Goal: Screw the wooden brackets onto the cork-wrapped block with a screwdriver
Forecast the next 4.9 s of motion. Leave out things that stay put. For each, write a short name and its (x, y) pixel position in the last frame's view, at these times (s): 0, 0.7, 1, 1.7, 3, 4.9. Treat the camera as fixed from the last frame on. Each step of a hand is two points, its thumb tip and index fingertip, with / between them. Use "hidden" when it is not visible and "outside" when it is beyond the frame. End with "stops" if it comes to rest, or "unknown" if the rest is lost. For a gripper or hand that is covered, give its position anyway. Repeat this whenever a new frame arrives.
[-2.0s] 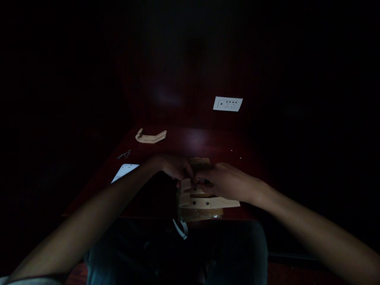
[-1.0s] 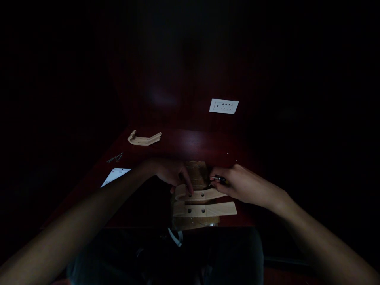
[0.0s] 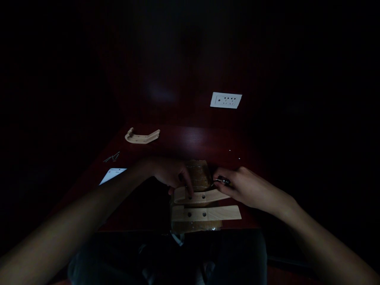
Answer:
yellow and black screwdriver: (223, 180) (229, 169) (220, 176) (198, 193) (196, 202) (198, 203)
right hand: (219, 185)/(214, 182) (222, 174)/(216, 169) unknown

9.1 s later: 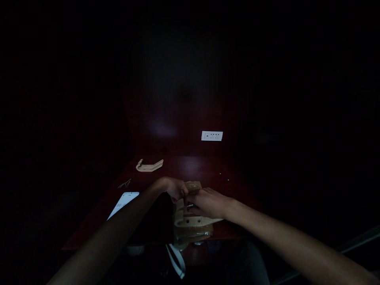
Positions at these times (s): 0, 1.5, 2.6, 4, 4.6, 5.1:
yellow and black screwdriver: (191, 206) (195, 204) (196, 201) (218, 182) (198, 172) (193, 164)
cork-wrapped block with wooden brackets attached: (192, 215) (191, 214) (192, 212) (192, 198) stops
left hand: (178, 203)/(184, 205) (178, 213)/(188, 199) (194, 230)/(174, 197) (169, 192)/(170, 187) (184, 193)/(185, 188) (185, 196)/(184, 190)
right hand: (191, 210)/(188, 207) (195, 212)/(193, 208) (196, 213)/(195, 207) (212, 186)/(214, 188) (199, 174)/(196, 178) (195, 167)/(190, 163)

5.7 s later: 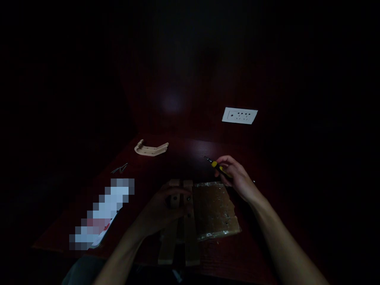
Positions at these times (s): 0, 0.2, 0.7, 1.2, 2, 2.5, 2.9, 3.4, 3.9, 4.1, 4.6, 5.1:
yellow and black screwdriver: (218, 167) (212, 163) (215, 175) (210, 182) (199, 200) (199, 201) (198, 201) (203, 179) (190, 179) (188, 182) (183, 191) (182, 184)
cork-wrapped block with wooden brackets attached: (203, 212) (202, 212) (201, 214) (199, 219) stops
right hand: (221, 165)/(216, 163) (219, 169)/(215, 162) (215, 169)/(214, 171) (202, 186)/(209, 193) (195, 203)/(186, 199) (196, 205)/(189, 203) (195, 206)/(187, 203) (208, 171)/(195, 175) (197, 164)/(186, 175) (195, 168)/(184, 178) (190, 176)/(180, 181) (180, 196)/(180, 185)

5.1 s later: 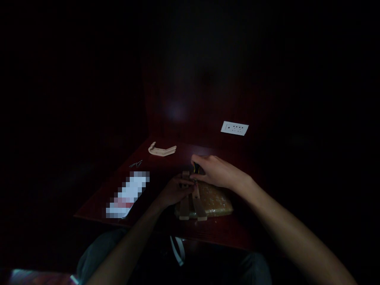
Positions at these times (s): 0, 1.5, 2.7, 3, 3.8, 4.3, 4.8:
right hand: (193, 177)/(194, 170) (199, 179)/(195, 176) (201, 179)/(196, 176) (201, 178)/(196, 177) (202, 178)/(197, 174) (199, 178)/(199, 180) (201, 183)/(195, 177)

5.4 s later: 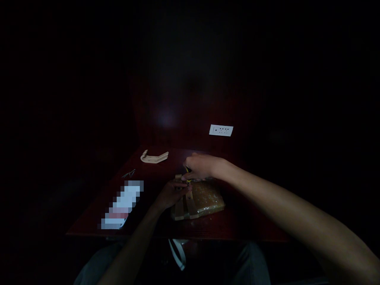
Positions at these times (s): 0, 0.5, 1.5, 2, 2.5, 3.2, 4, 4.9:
right hand: (184, 180)/(191, 177) (189, 177)/(189, 174) (187, 181)/(192, 181) (188, 178)/(185, 177) (187, 182)/(185, 175) (189, 180)/(185, 177) (190, 180)/(183, 179) (193, 182)/(186, 180)

